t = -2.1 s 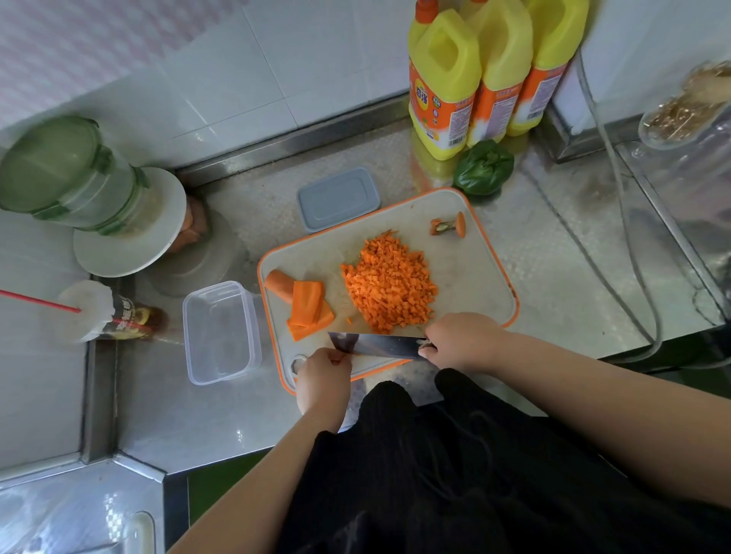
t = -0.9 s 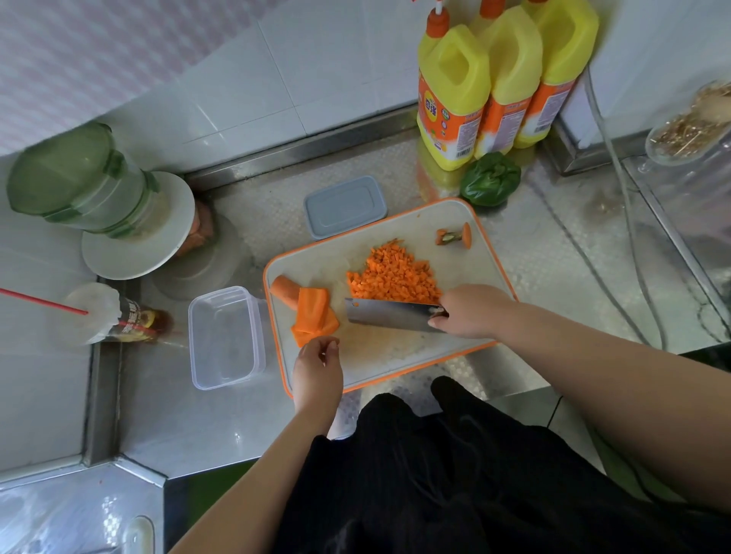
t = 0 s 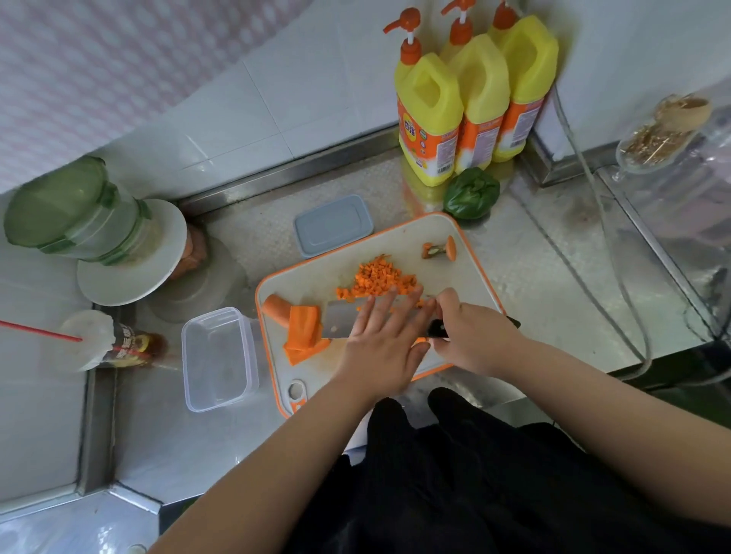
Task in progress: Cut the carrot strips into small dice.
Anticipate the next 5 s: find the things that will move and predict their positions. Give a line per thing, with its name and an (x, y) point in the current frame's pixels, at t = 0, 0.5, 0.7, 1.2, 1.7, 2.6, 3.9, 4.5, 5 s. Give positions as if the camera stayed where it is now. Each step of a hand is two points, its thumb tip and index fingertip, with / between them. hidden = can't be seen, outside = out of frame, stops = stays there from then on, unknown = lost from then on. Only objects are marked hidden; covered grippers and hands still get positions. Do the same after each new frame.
steel kitchen knife with black handle: (388, 320) (400, 321) (403, 319) (442, 306) (435, 282) (397, 345) (376, 301) (390, 304) (401, 302)
pile of diced carrot: (382, 288) (382, 288) (382, 288) (382, 288) (382, 288) (382, 288) (369, 273) (373, 284) (373, 284)
bunch of carrot slices and strips: (304, 334) (304, 334) (304, 334) (304, 334) (304, 334) (309, 322) (319, 337) (323, 332) (323, 332)
left hand: (425, 339)/(427, 301) (431, 325)/(429, 300) (420, 319)/(411, 288) (377, 302)/(365, 276) (354, 294)/(364, 276) (325, 341)/(302, 317) (327, 358)/(311, 330) (287, 295)/(287, 279) (392, 309)/(380, 284)
right hand: (429, 331)/(441, 305) (434, 335)/(447, 314) (437, 334)/(449, 312) (485, 333)/(502, 317) (463, 309)/(467, 294) (441, 327)/(455, 328) (412, 295)/(430, 299) (430, 304)/(440, 297) (431, 328)/(450, 302)

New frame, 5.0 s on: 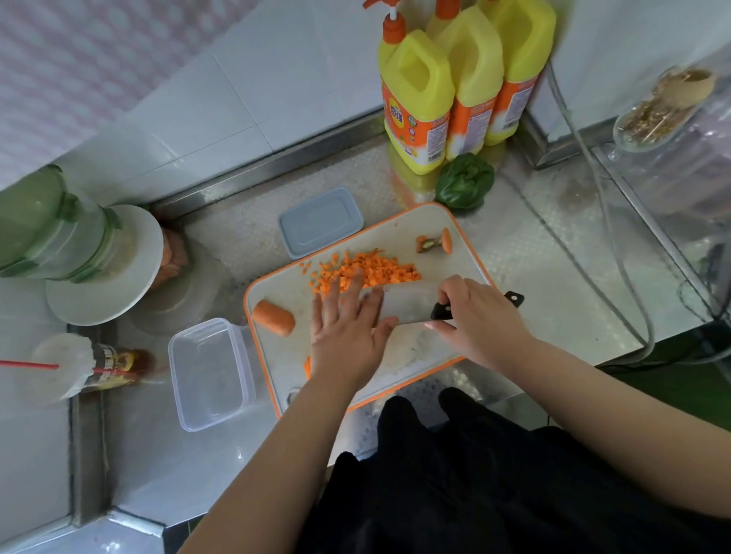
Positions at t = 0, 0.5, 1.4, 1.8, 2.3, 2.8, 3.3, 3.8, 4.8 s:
steel kitchen knife with black handle: (400, 304) (417, 297) (350, 339) (353, 341) (356, 343) (350, 346) (349, 348) (344, 341) (348, 334)
bunch of carrot slices and strips: (311, 367) (311, 367) (327, 376) (335, 374) (340, 370) (331, 373) stops
left hand: (392, 314)/(376, 284) (328, 289)/(336, 290) (345, 379)/(331, 346) (373, 390)/(350, 363) (374, 378)/(355, 371) (352, 382)/(351, 367) (357, 361)/(355, 362) (355, 366)/(354, 359) (345, 374)/(352, 365)
right hand: (432, 328)/(451, 302) (461, 313)/(475, 299) (387, 337)/(402, 343) (394, 344)/(409, 351) (396, 347)/(412, 353) (392, 349)/(404, 357) (396, 354)/(399, 359) (391, 356)/(394, 359) (383, 355)/(392, 358)

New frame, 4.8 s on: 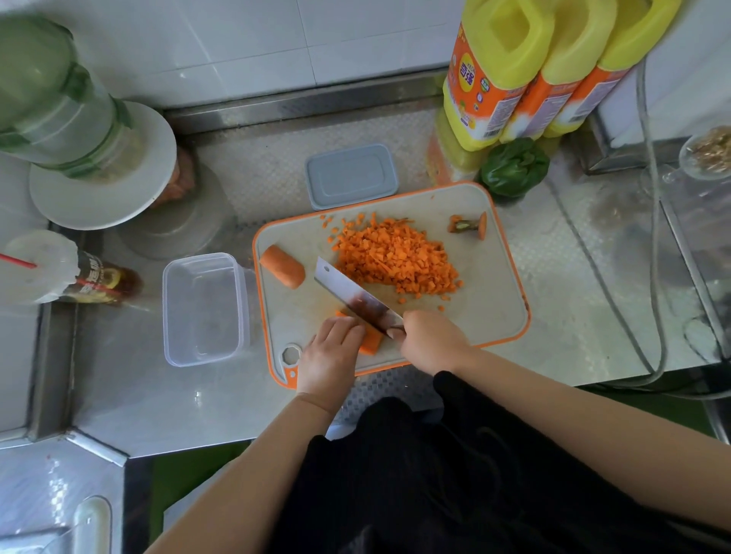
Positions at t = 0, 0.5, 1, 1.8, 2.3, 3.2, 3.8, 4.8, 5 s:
steel kitchen knife with black handle: (362, 300) (355, 321) (359, 305) (352, 321) (352, 329) (352, 330) (355, 331) (351, 332) (347, 332)
left hand: (350, 341)/(359, 333) (347, 348)/(355, 338) (347, 348)/(354, 339) (340, 359)/(350, 345) (341, 356)/(350, 348) (336, 352)/(350, 346) (341, 354)/(347, 348) (333, 357)/(347, 348) (335, 363)/(349, 349)
right hand: (395, 330)/(403, 335) (422, 352)/(415, 352) (390, 332)/(404, 339) (398, 345)/(402, 349) (412, 360)/(409, 354) (408, 356)/(405, 353) (396, 352)/(405, 356) (398, 351)/(401, 356) (397, 353)/(397, 358)

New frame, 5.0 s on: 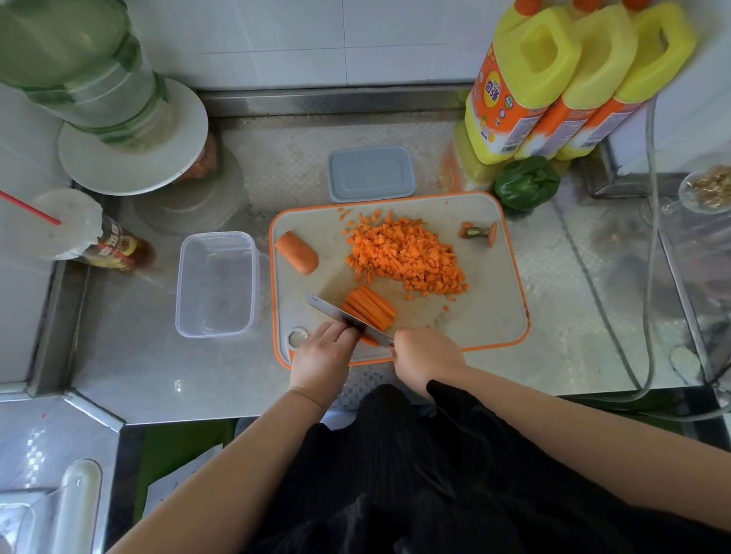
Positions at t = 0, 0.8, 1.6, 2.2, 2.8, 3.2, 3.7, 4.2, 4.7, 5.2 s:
steel kitchen knife with black handle: (355, 321) (350, 317) (374, 300) (405, 262) (393, 273) (396, 286) (383, 297) (371, 288) (376, 302) (378, 285)
left hand: (339, 351)/(354, 338) (336, 314)/(340, 305) (365, 256)/(361, 247) (373, 329)/(379, 297) (377, 323)/(347, 298) (381, 316)/(347, 291) (375, 325)/(362, 318) (378, 320)/(364, 315) stops
right hand: (402, 345)/(401, 350) (407, 339)/(401, 323) (407, 318)/(416, 319) (435, 301)/(446, 308) (426, 304)/(434, 309) (432, 312)/(443, 318) (419, 320)/(430, 324) (409, 318)/(414, 320) (421, 331)/(423, 335) (403, 317)/(415, 323)

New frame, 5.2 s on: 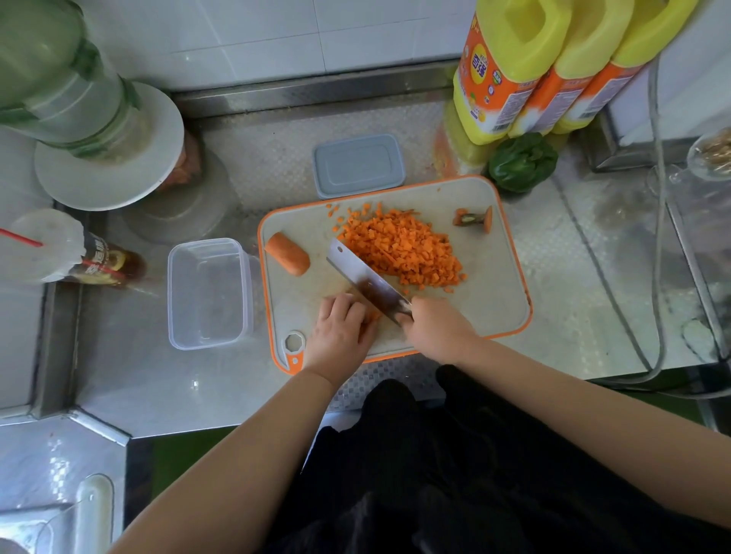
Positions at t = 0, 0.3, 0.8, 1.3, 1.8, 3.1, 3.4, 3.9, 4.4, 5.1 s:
steel kitchen knife with black handle: (371, 282) (369, 299) (365, 302) (367, 289) (358, 304) (360, 290) (357, 310) (352, 294) (353, 315) (350, 313)
left hand: (372, 317)/(360, 319) (372, 329)/(354, 318) (368, 325)/(353, 323) (368, 328)/(358, 322) (364, 322)/(355, 325) (360, 331)/(354, 329) (355, 336)/(352, 333) (358, 334)/(352, 331) (355, 335)/(347, 334) (353, 339)/(349, 337)
right hand: (399, 314)/(412, 319) (404, 325)/(419, 332) (422, 331)/(415, 328) (399, 318)/(411, 325) (415, 337)/(407, 335) (391, 321)/(405, 328) (401, 336)/(405, 339) (384, 324)/(394, 331) (403, 346)/(400, 345) (385, 338)/(396, 342)

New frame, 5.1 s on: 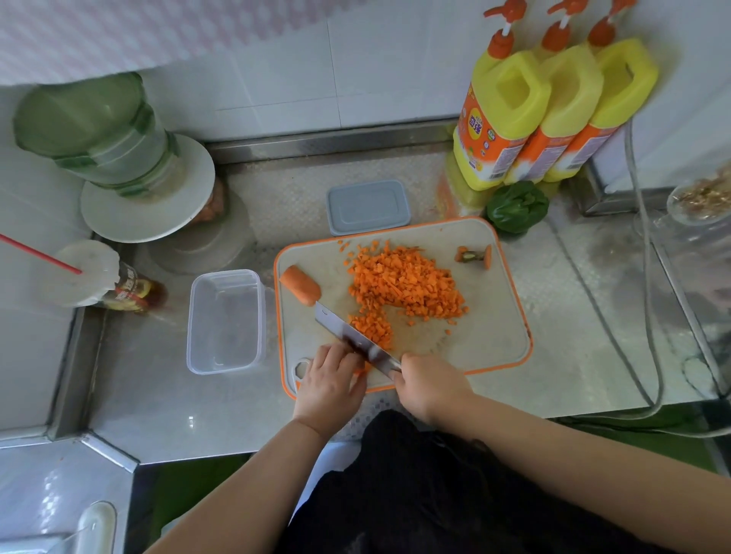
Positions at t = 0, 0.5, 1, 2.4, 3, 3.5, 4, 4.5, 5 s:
steel kitchen knife with black handle: (359, 340) (353, 345) (357, 336) (341, 341) (342, 344) (333, 335) (340, 351) (340, 330) (325, 351)
left hand: (361, 367)/(357, 365) (360, 365)/(354, 367) (357, 362)/(351, 363) (351, 364)/(350, 364) (345, 365)/(345, 363) (343, 364)/(345, 364) (335, 368)/(337, 369) (330, 372)/(332, 373) (327, 390)/(333, 380)
right hand: (392, 365)/(403, 370) (396, 373)/(396, 376) (390, 360)/(402, 364) (384, 371)/(385, 372) (379, 367)/(389, 372) (374, 369)/(379, 373) (385, 377)/(386, 382) (369, 356)/(384, 365) (373, 373)/(375, 375)

